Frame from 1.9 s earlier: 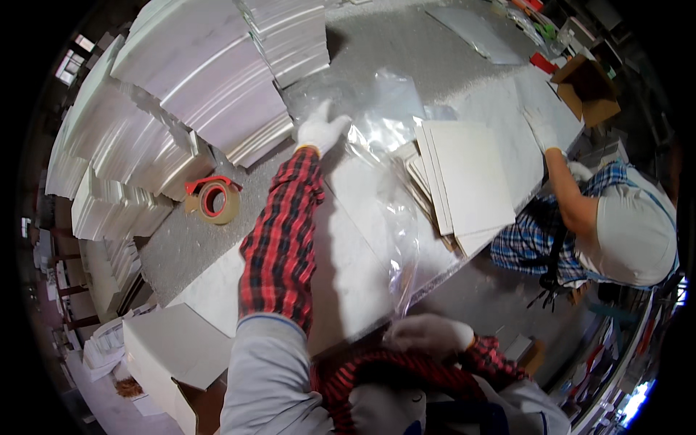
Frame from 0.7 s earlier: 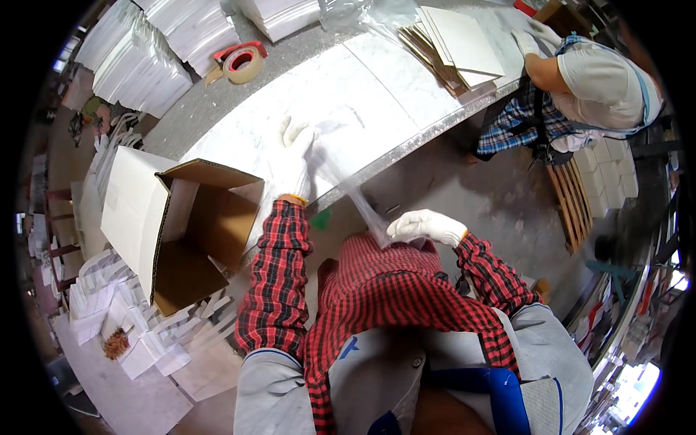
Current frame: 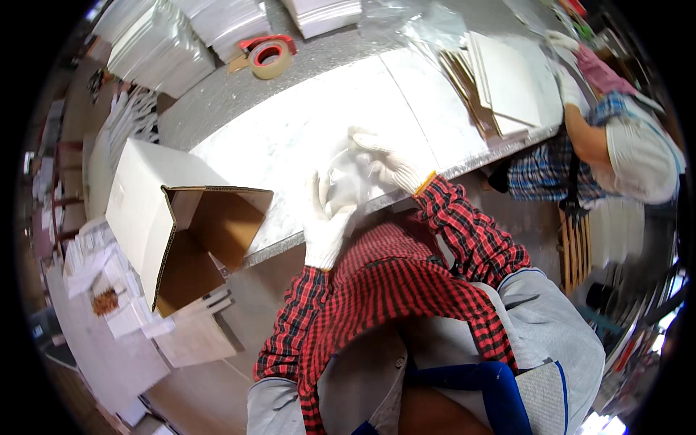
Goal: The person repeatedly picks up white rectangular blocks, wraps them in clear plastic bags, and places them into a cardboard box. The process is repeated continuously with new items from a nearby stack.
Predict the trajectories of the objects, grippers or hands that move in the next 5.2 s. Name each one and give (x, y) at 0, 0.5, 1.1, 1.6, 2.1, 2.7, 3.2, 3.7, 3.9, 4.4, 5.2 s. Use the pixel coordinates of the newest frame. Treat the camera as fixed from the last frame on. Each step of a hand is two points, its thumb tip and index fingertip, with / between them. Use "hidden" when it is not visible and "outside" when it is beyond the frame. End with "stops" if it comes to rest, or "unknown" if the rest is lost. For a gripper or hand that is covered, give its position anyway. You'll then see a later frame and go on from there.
clear plastic sheet: (350, 179) (356, 193) (330, 170) (341, 171) (346, 173) (357, 184) (364, 202) (334, 207) (336, 214) (343, 210) (334, 161)
left hand: (350, 206)/(312, 171) (370, 241)/(370, 226) (310, 164)/(275, 145) (314, 158)/(290, 133) (359, 194)/(338, 149) (350, 188)/(327, 143) (349, 220)/(348, 164) (316, 234)/(315, 226) (353, 246)/(345, 241) (343, 245)/(344, 250) (319, 158)/(281, 130)
right hand: (359, 141)/(350, 134) (358, 157)/(346, 156) (321, 124)/(316, 117) (320, 134)/(324, 103) (357, 190)/(356, 141) (373, 201)/(386, 193) (397, 222)/(409, 202) (347, 194)/(334, 178) (343, 198)/(332, 180) (340, 224)/(326, 183) (346, 166)/(338, 148)

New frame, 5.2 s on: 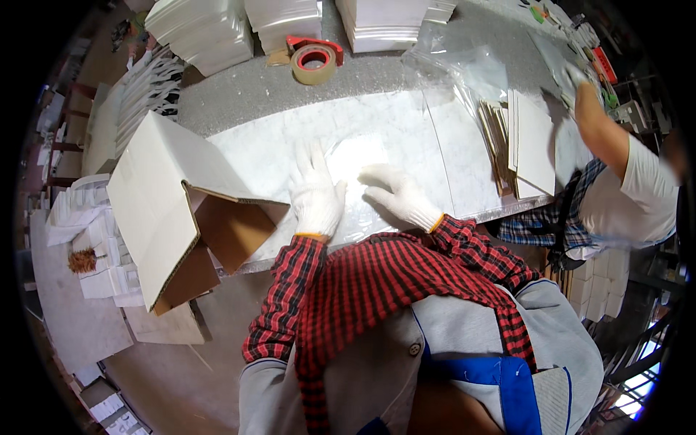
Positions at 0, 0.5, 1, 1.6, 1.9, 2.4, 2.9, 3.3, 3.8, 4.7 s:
clear plastic sheet: (357, 185) (355, 184) (345, 181) (338, 175) (360, 179) (354, 165) (356, 163) (346, 170) (359, 157) (354, 155)
white rectangular block: hidden hidden hidden hidden (147, 0) (172, 3) (177, 3) outside (379, 191) (358, 202)
left hand: (342, 178)/(312, 141) (338, 160)/(312, 147) (311, 156)/(293, 129) (365, 211)/(361, 205) (363, 185)/(363, 166) (369, 184)/(366, 171) (370, 186)/(367, 174) (365, 188)/(366, 175) (337, 163)/(334, 141) (329, 162)/(310, 136)
right hand: (368, 194)/(363, 173) (365, 197)/(362, 179) (364, 208)/(356, 186) (359, 176)/(349, 157) (242, 13)/outside (175, 10)/outside (178, 19)/outside (185, 16)/outside (383, 219)/(372, 174) (359, 224)/(344, 194)

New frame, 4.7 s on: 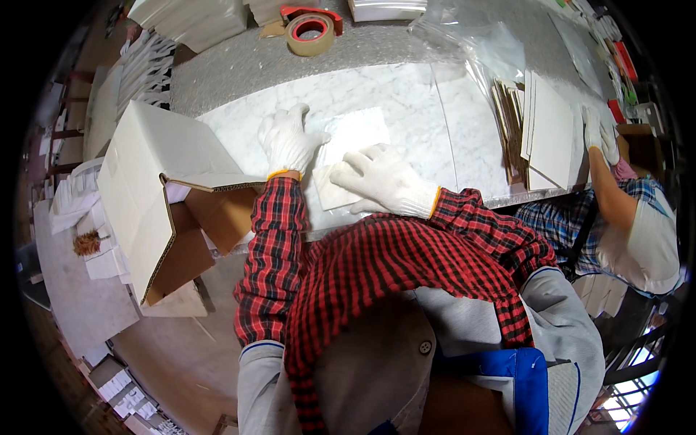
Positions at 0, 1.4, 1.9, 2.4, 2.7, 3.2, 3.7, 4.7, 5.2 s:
clear plastic sheet: (353, 130) (352, 205) (382, 191) (382, 196) (382, 199) (382, 204) (363, 214) (368, 223) (368, 223)
white rectangular block: hidden hidden outside outside outside (262, 71) (345, 174) (359, 178) (364, 182)
left hand: (326, 138)/(306, 110) (320, 231)/(326, 226) (377, 192)/(376, 162) (383, 182)/(377, 179) (377, 180)/(368, 177) (380, 185)/(384, 176) (364, 238)/(375, 229) (332, 186)/(315, 162) (280, 184)/(278, 161)
right hand: (356, 206)/(340, 174) (389, 201)/(381, 203) (370, 181)/(357, 169) (168, 0)/outside (164, 3)/outside (279, 108)/(262, 56) (353, 199)/(337, 158) (410, 155)/(411, 143) (431, 219)/(422, 224)

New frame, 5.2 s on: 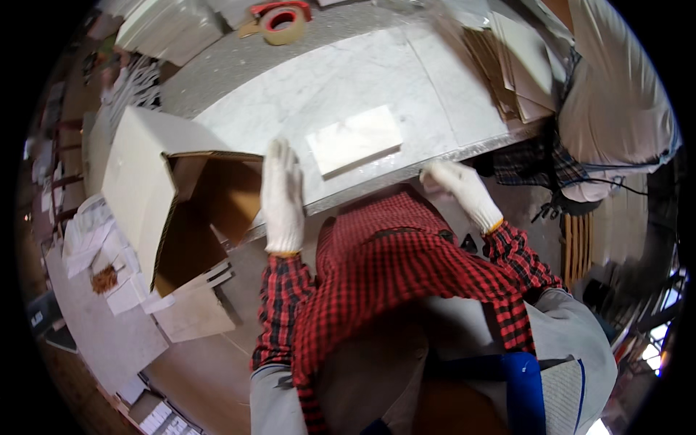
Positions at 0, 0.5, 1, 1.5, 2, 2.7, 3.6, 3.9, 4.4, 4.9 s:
clear plastic sheet: (370, 179) (374, 206) (333, 82) (300, 102) (318, 94) (328, 99) (335, 89) (321, 88) (321, 88) (311, 65)
white rectangular block: hidden hidden hidden hidden (147, 10) (146, 17) (353, 148) (349, 144) (359, 132) (353, 140)
left hand: (275, 156)/(271, 141) (336, 174)/(348, 144) (337, 137)/(324, 125) (297, 135)/(279, 118) (333, 143)/(332, 130) (344, 138)/(346, 125) (283, 115)/(309, 100) (328, 147)/(312, 104) (344, 170)/(314, 108) (327, 118)/(279, 104)
right hand: (431, 166)/(425, 176) (401, 229)/(395, 231) (325, 23)/(310, 35) (318, 67)/(310, 77) (314, 55)/(320, 44) (146, 35)/(143, 13) (370, 181)/(339, 135) (371, 169)/(331, 127) (367, 127)/(330, 84) (294, 8)/(289, 21)

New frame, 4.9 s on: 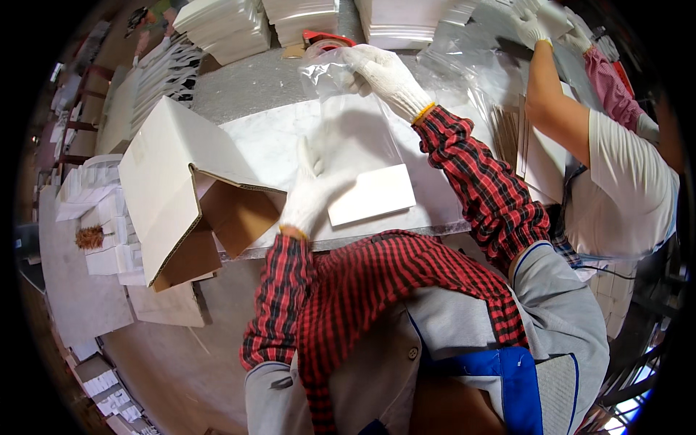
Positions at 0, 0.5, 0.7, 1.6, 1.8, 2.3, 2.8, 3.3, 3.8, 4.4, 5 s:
clear plastic sheet: (348, 114) (357, 119) (361, 129) (377, 216) (372, 206) (390, 212) (386, 211) (377, 212) (365, 236) (379, 233) (378, 243)
white rectangular block: hidden hidden hidden (203, 5) (203, 5) (206, 8) (203, 1) (304, 108) (360, 200) (368, 193) (370, 196)
left hand: (350, 171)/(308, 140) (330, 124)/(313, 99) (328, 138)/(304, 100) (371, 239)/(382, 226) (364, 239)/(375, 222) (372, 227)/(380, 218) (370, 220)/(378, 213) (362, 240)/(369, 230) (354, 248)/(359, 232) (347, 213)/(312, 163) (333, 213)/(320, 171)
right hand: (347, 53)/(339, 62) (368, 137)/(364, 78) (405, 107)/(397, 63) (391, 259)/(377, 250) (373, 204)/(358, 184) (204, 25)/(211, 0) (205, 17)/outside (319, 139)/(305, 87) (379, 226)/(353, 179) (406, 180)/(404, 144) (408, 229)/(409, 216)

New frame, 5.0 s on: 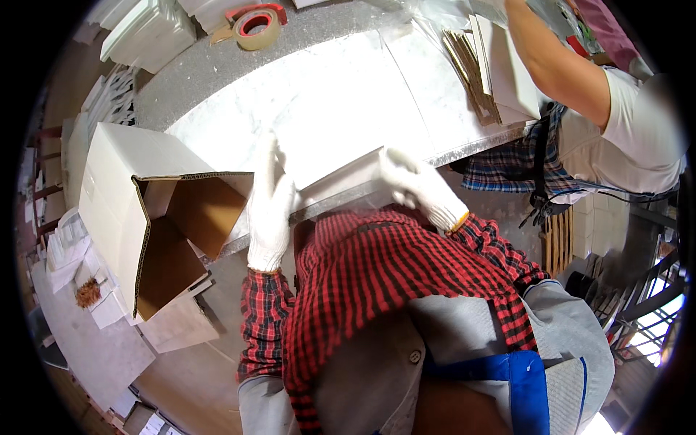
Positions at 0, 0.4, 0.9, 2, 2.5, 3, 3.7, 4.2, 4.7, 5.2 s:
clear plastic sheet: (353, 198) (389, 204) (317, 107) (317, 119) (320, 113) (324, 104) (309, 104) (313, 101) (289, 88) (340, 178)
white rectangular block: hidden hidden hidden (128, 25) (128, 25) (124, 23) (329, 155) (333, 146) stops
left hand: (296, 178)/(273, 139) (338, 186)/(324, 141) (289, 138)/(289, 132) (294, 147)/(281, 142) (303, 143)/(293, 136) (308, 145)/(300, 139) (286, 135)/(278, 128) (277, 120)/(266, 120) (265, 90)/(237, 74) (308, 212)/(310, 199)
right hand: (382, 175)/(382, 162) (374, 162)/(362, 161) (335, 102)/(342, 66) (345, 118)/(343, 114) (139, 39)/(125, 17) (137, 34)/(119, 21) (356, 177)/(315, 148) (346, 116)/(344, 69) (310, 83)/(294, 83) (395, 183)/(389, 180)

